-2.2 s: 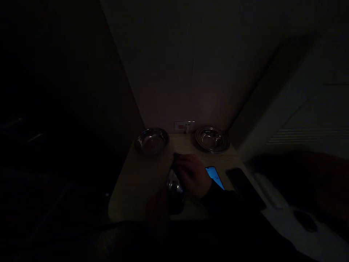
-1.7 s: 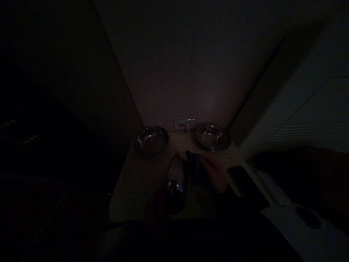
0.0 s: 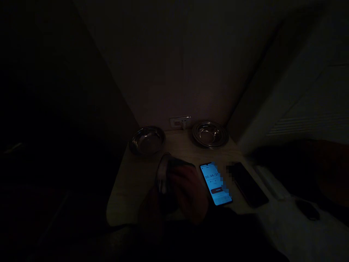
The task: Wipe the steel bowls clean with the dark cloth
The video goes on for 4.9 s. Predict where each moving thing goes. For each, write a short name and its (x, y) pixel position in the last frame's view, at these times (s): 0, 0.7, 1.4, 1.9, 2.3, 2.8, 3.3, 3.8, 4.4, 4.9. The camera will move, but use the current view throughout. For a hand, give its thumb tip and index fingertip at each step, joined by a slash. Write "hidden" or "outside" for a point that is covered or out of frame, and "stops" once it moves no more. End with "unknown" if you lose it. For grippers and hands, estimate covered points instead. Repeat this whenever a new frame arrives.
dark cloth: (178, 170) (175, 176) (176, 166) (177, 173) (176, 175) (179, 182) (180, 182) (179, 181) (177, 180) (175, 174)
left hand: (157, 191)/(160, 189) (160, 189)/(156, 185) (165, 195)/(166, 193) (165, 197)/(165, 193) (160, 194)/(167, 193) (155, 195)/(160, 195) (157, 190)/(164, 189) (165, 193)/(172, 195) (167, 194)/(174, 195) (163, 193)/(172, 197)
right hand: (175, 182)/(166, 175) (178, 185)/(170, 176) (180, 176)/(171, 169) (178, 186)/(168, 179) (179, 172)/(174, 165) (184, 177)/(181, 173) (184, 180)/(181, 173) (181, 188)/(176, 183) (179, 180)/(174, 179) (178, 179)/(174, 176)

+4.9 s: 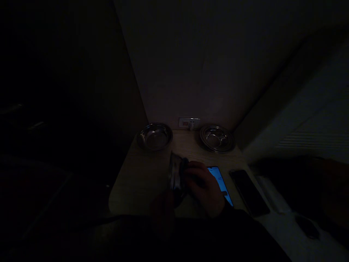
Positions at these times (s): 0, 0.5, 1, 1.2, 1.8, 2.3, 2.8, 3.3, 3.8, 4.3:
dark cloth: (184, 170) (186, 173) (181, 169) (184, 163) (180, 173) (183, 173) (185, 176) (184, 173) (182, 165) (182, 168)
left hand: (170, 187)/(176, 193) (170, 192)/(175, 195) (170, 194)/(175, 197) (171, 196)/(175, 198) (173, 193)/(170, 184) (166, 197)/(165, 188) (168, 204)/(166, 193) (172, 202)/(170, 193) (174, 190)/(172, 181) (173, 189)/(171, 181)
right hand: (187, 176)/(183, 173) (186, 181)/(182, 175) (185, 177)/(180, 173) (184, 177)/(181, 174) (182, 179)/(178, 176) (188, 172)/(186, 168) (190, 177)/(187, 171) (185, 189)/(180, 182) (181, 180)/(178, 177) (182, 176)/(178, 173)

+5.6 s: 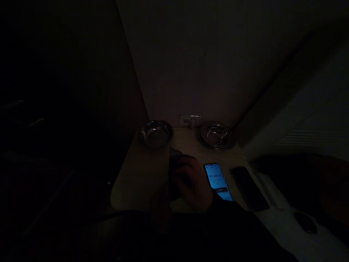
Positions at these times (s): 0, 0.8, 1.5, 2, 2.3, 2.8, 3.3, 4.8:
steel bowl: hidden (172, 177) (173, 174) (174, 173) (175, 180) (180, 180) (179, 180) (177, 177)
dark cloth: (177, 162) (187, 174) (184, 178) (186, 171) (179, 159) (183, 156) (184, 161) (183, 170)
right hand: (175, 178)/(171, 176) (194, 169)/(193, 165) (183, 188)/(178, 180) (183, 191)/(176, 183) (181, 173)/(176, 170) (183, 172)/(180, 170) (185, 160)/(184, 158) (176, 178)/(170, 175)

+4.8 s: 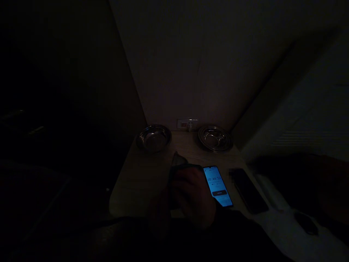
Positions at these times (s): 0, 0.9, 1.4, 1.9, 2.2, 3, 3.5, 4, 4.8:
steel bowl: (176, 179) (175, 182) (177, 180) (178, 180) (177, 184) (176, 182) (178, 183) (181, 184) (169, 183)
dark cloth: (181, 171) (184, 175) (183, 174) (185, 164) (183, 166) (185, 176) (184, 174) (179, 158) (199, 170)
left hand: (169, 190)/(168, 180) (168, 201)/(168, 194) (170, 195)/(171, 190) (170, 192)/(171, 189) (174, 192)/(173, 184) (171, 192)/(170, 184) (177, 194)/(177, 184) (174, 195)/(174, 184) (155, 176)/(158, 169)
right hand: (174, 179)/(168, 177) (187, 176)/(184, 174) (184, 184)/(180, 178) (185, 179)/(182, 176) (184, 178)/(180, 175) (189, 182)/(186, 175) (186, 183)/(182, 180) (180, 175)/(174, 173) (204, 158)/(201, 157)

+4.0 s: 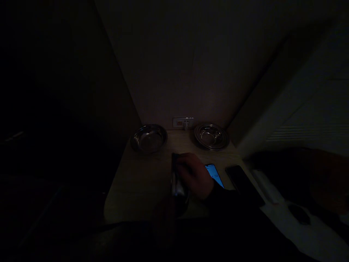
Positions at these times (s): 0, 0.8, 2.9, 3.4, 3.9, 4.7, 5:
steel bowl: (179, 187) (167, 186) hidden (169, 177) (172, 177) (174, 185) (174, 181)
dark cloth: (177, 160) (197, 171) (185, 186) (186, 185) (187, 186) (178, 162) (185, 171)
left hand: (173, 198)/(172, 187) (152, 180)/(155, 172) unknown
right hand: (178, 178)/(172, 176) (202, 159)/(199, 158) (181, 211)/(171, 205) (183, 209)/(172, 202) (184, 209)/(174, 200) (181, 170)/(173, 165) (181, 189)/(171, 184)

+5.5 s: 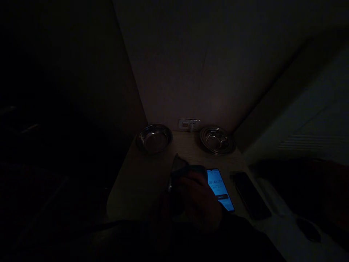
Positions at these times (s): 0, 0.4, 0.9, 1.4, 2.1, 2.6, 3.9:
dark cloth: (188, 173) (187, 170) (183, 173) (183, 179) (188, 185) (188, 178) (188, 173)
right hand: (183, 188)/(173, 183) (180, 186)/(171, 183) (175, 185)/(165, 182) (189, 178)/(184, 172) (185, 207)/(177, 198) (184, 197)/(174, 187) (184, 183)/(174, 180)

